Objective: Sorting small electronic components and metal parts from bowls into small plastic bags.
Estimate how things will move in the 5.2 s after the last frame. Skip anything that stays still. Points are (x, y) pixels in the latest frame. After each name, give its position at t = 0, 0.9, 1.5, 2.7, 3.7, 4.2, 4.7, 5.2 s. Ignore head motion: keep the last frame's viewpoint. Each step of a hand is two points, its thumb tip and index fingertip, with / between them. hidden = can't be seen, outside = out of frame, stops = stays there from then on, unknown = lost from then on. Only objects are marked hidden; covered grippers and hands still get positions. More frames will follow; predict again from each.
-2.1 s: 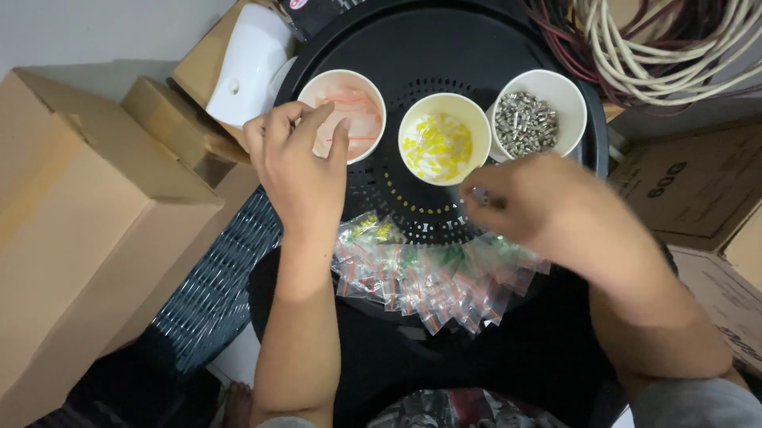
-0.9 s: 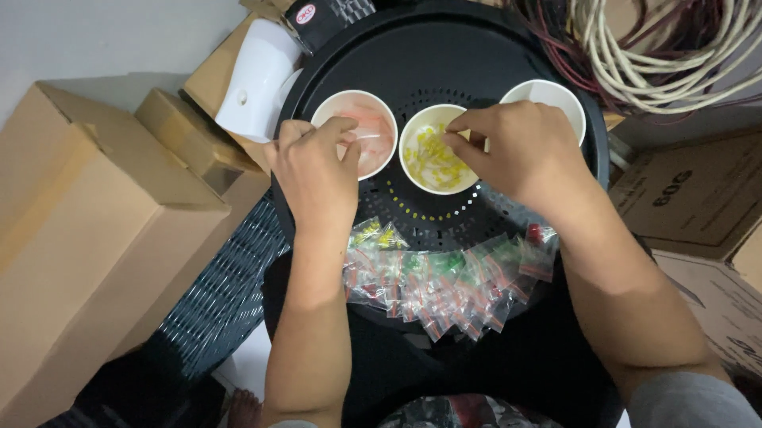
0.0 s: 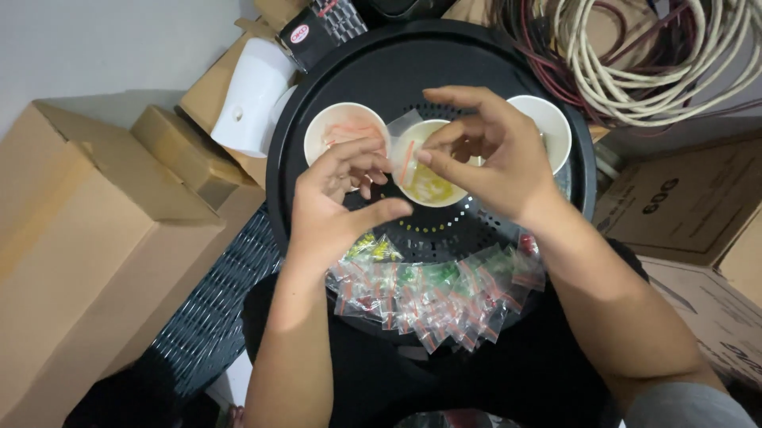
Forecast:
small clear zip bag with red seal: (406, 147) (395, 182) (406, 202) (380, 227) (378, 211) (388, 229) (383, 224) (392, 223)
left hand: (409, 209)/(382, 147) (388, 188)/(379, 174) (357, 197)/(373, 161) (419, 256)/(382, 202) (398, 222)/(374, 190) (398, 254)/(379, 218) (393, 257)/(373, 215) (419, 272)/(384, 196)
right hand: (419, 155)/(428, 98) (402, 175)/(418, 169) (405, 186)/(402, 131) (394, 238)/(395, 215) (415, 182)/(400, 153) (408, 215)/(393, 178) (406, 212)/(390, 173) (408, 205)/(394, 170)

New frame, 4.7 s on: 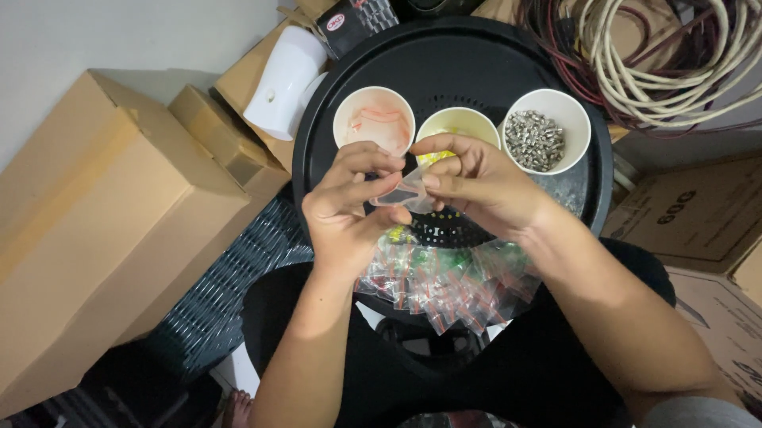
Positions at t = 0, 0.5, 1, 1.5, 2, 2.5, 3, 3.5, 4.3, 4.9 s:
small clear zip bag with red seal: (407, 194) (415, 194) (402, 191) (395, 184) (390, 190) (384, 182) (391, 183) (384, 180) (388, 178) (385, 171)
left hand: (417, 219)/(401, 178) (441, 235)/(412, 162) (429, 210)/(404, 173) (418, 201)/(390, 158) (413, 207)/(392, 165) (409, 197)/(380, 158) (413, 201)/(386, 157) (405, 192)/(382, 162) (409, 194)/(383, 156) (398, 179)/(382, 144)
right hand: (428, 187)/(414, 152) (430, 181)/(418, 150) (455, 200)/(458, 186) (425, 201)/(427, 184) (411, 200)/(409, 192) (429, 160)/(432, 149) (423, 168)/(414, 159) (414, 199)/(417, 202) (444, 146)/(442, 139) (414, 193)/(410, 183)

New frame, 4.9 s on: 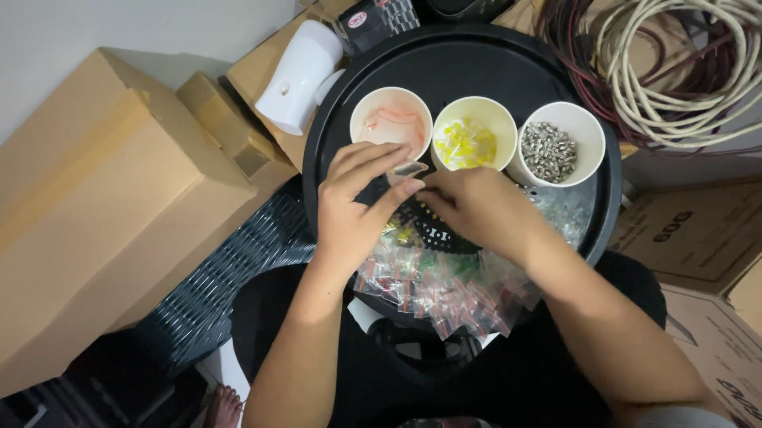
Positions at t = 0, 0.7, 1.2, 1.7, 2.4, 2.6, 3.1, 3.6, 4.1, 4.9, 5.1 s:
small clear zip bag with red seal: (406, 172) (400, 175) (396, 163) (399, 185) (414, 190) (416, 185) (419, 178) (424, 178) (418, 176) stops
left hand: (419, 181)/(406, 145) (419, 194)/(399, 147) (407, 180)/(397, 139) (397, 180)/(402, 143) (440, 209)/(424, 164) (435, 205)/(418, 164) (435, 192)/(420, 154) (445, 198)/(429, 156) (441, 191)/(421, 152) stops
right hand: (428, 196)/(423, 186) (458, 141)/(452, 135) (446, 157)/(439, 146) (426, 204)/(424, 200) (426, 175)/(421, 171) (453, 163)/(451, 154) (424, 215)/(435, 215) (467, 159)/(468, 144) (465, 165)/(460, 153) (449, 205)/(448, 190) (439, 234)/(438, 223)

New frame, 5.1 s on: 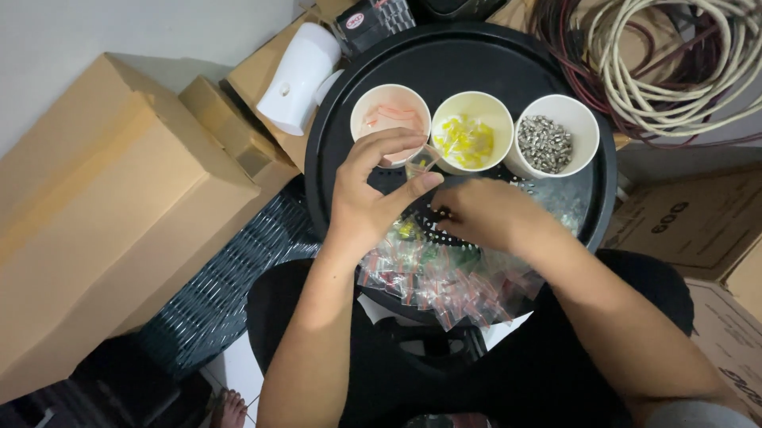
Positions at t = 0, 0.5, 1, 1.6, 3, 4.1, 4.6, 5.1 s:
small clear zip bag with red seal: (420, 163) (419, 164) (432, 170) stops
left hand: (440, 175)/(424, 139) (440, 178)/(421, 139) (453, 189)/(439, 151) (453, 190)/(440, 152) (454, 190)/(438, 150) (449, 186)/(435, 150) stops
right hand: (441, 226)/(440, 215) (447, 230)/(446, 219) (474, 165)/(476, 157) (463, 173)/(468, 141) (463, 162)/(460, 155) (509, 141)/(511, 148) (483, 165)/(478, 155) (463, 217)/(468, 220)

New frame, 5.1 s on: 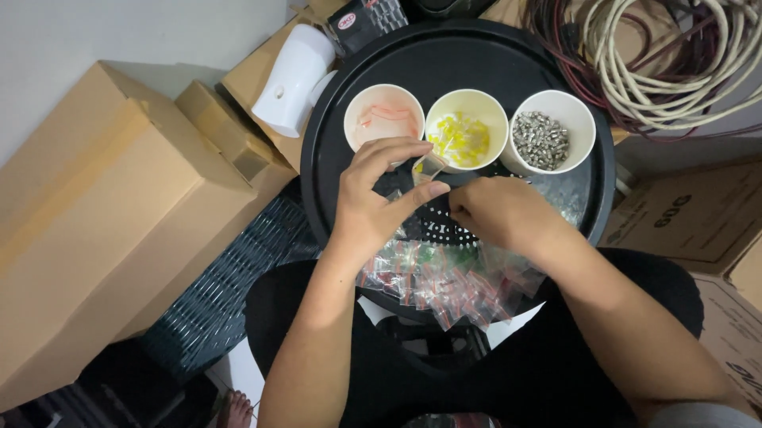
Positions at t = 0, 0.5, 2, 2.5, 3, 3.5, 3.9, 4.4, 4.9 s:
small clear zip bag with red seal: (426, 169) (431, 171) (440, 175) (442, 183) (432, 191) (402, 223) (406, 231) (402, 226) (402, 226)
left hand: (444, 183)/(430, 146) (451, 191)/(435, 150) (458, 192)/(442, 154) (447, 191)/(441, 176) (441, 200)/(430, 180) (425, 200)/(402, 215) (417, 205)/(408, 210) (417, 203)/(405, 207) (454, 180)/(448, 182)
right hand: (459, 216)/(465, 218) (473, 165)/(475, 151) (474, 167)/(468, 152) (454, 180)/(452, 171) (437, 195)/(430, 177) (411, 238)/(408, 223) (421, 231)/(412, 226) (434, 242)/(418, 236) (457, 146)/(448, 138)

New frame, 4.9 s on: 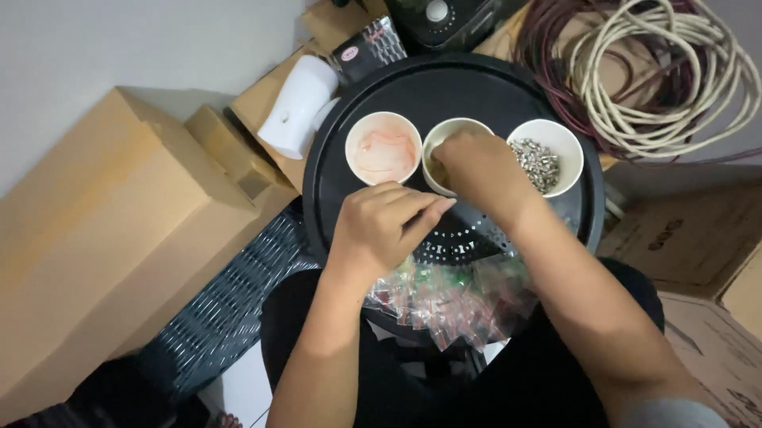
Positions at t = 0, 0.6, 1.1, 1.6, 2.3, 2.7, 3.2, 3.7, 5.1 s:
small bunch of yellow LEDs: hidden hidden hidden (459, 146) (462, 161) (469, 161) (485, 133) stops
single yellow LED with wire legs: hidden hidden hidden hidden (455, 168) (459, 168) (408, 185) hidden (429, 185)
left hand: (448, 203)/(443, 205) (428, 184)/(424, 188) (436, 176)/(428, 180) (432, 175)/(429, 174) (451, 170)/(450, 164) (448, 167)/(456, 159) (407, 189)/(382, 211) (401, 203)/(384, 225) (420, 191)/(414, 204)
right hand: (454, 170)/(445, 163) (446, 160)/(438, 152) (448, 173)/(439, 162) (464, 154)/(463, 139) (466, 153)/(466, 134) (474, 154)/(473, 135) (489, 126)/(501, 116) (485, 130)/(498, 120) (482, 132)/(498, 120)

